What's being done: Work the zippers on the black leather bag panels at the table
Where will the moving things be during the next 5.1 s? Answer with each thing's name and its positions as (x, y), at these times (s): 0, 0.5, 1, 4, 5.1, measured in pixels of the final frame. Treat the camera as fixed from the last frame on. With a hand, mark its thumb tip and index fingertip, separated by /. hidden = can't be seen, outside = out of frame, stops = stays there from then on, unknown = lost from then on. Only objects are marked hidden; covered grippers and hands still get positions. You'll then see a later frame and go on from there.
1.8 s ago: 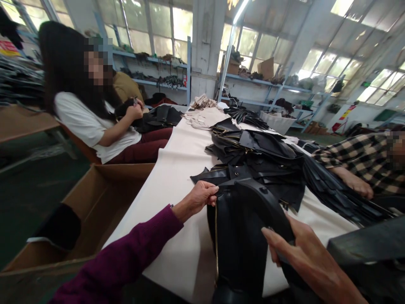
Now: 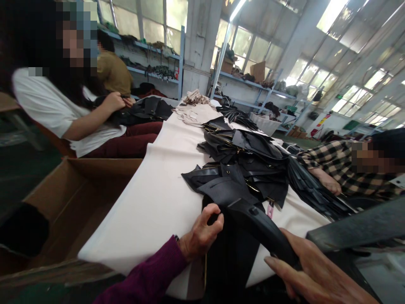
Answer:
black leather bag panel with gold zipper: (227, 226) (228, 225) (233, 217) (236, 204) (236, 220)
black curved handheld heat tool: hidden (276, 233) (300, 232) (253, 205) (290, 215)
left hand: (214, 223)/(224, 221) (208, 215)/(215, 218) (223, 190)/(218, 186) (239, 195)/(241, 184) (224, 192)/(226, 189)

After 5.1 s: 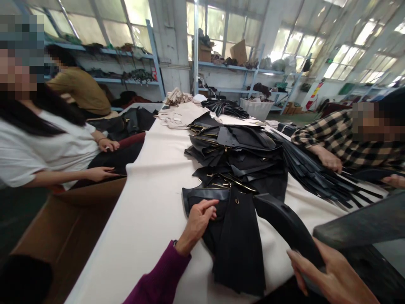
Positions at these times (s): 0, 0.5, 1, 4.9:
black leather bag panel with gold zipper: (231, 236) (224, 231) (210, 233) (237, 269)
black curved handheld heat tool: (288, 226) (253, 214) (220, 203) (261, 223)
left hand: (213, 206)/(217, 200) (201, 196)/(203, 195) (205, 203)/(211, 193) (219, 207)/(213, 214)

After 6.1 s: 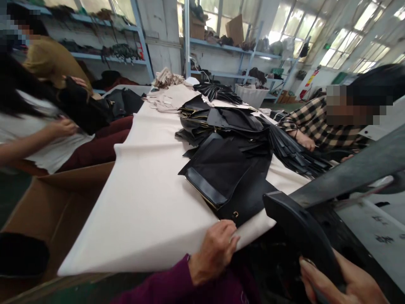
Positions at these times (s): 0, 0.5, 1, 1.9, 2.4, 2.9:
black leather bag panel with gold zipper: (228, 177) (227, 177) (231, 177) (230, 184) (211, 190) (193, 195)
black curved handheld heat tool: hidden (268, 228) (274, 238) (285, 255) (275, 242) (265, 232)
left hand: (236, 233)/(239, 232) (217, 194)/(214, 205) (237, 204)/(239, 222) (238, 213)/(230, 241) unknown

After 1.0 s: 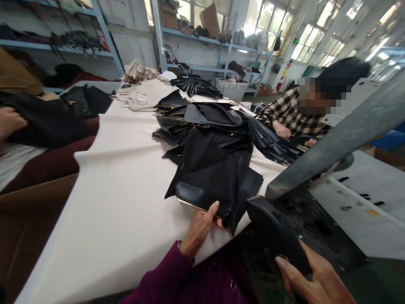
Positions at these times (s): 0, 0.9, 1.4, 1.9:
black leather bag panel with gold zipper: (212, 176) (211, 183) (193, 191) (173, 200)
black curved handheld heat tool: (255, 229) (266, 244) (256, 234) (247, 225)
left hand: (220, 202)/(223, 219) (221, 211)/(215, 240) unknown

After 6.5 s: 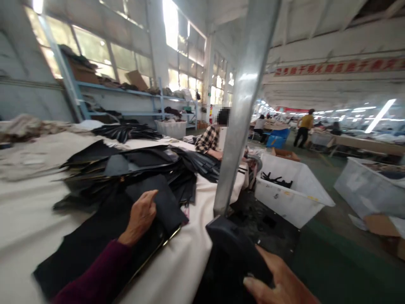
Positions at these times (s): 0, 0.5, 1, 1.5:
black leather bag panel with gold zipper: (117, 232) (112, 239) (116, 237) (119, 236)
black curved handheld heat tool: (235, 253) (205, 233) (193, 216) (194, 219)
left hand: (155, 201)/(161, 192) (137, 220)/(146, 211) unknown
right hand: (246, 278)/(242, 265) (206, 252)/(210, 255) (190, 229)/(194, 230) (191, 234)/(195, 237)

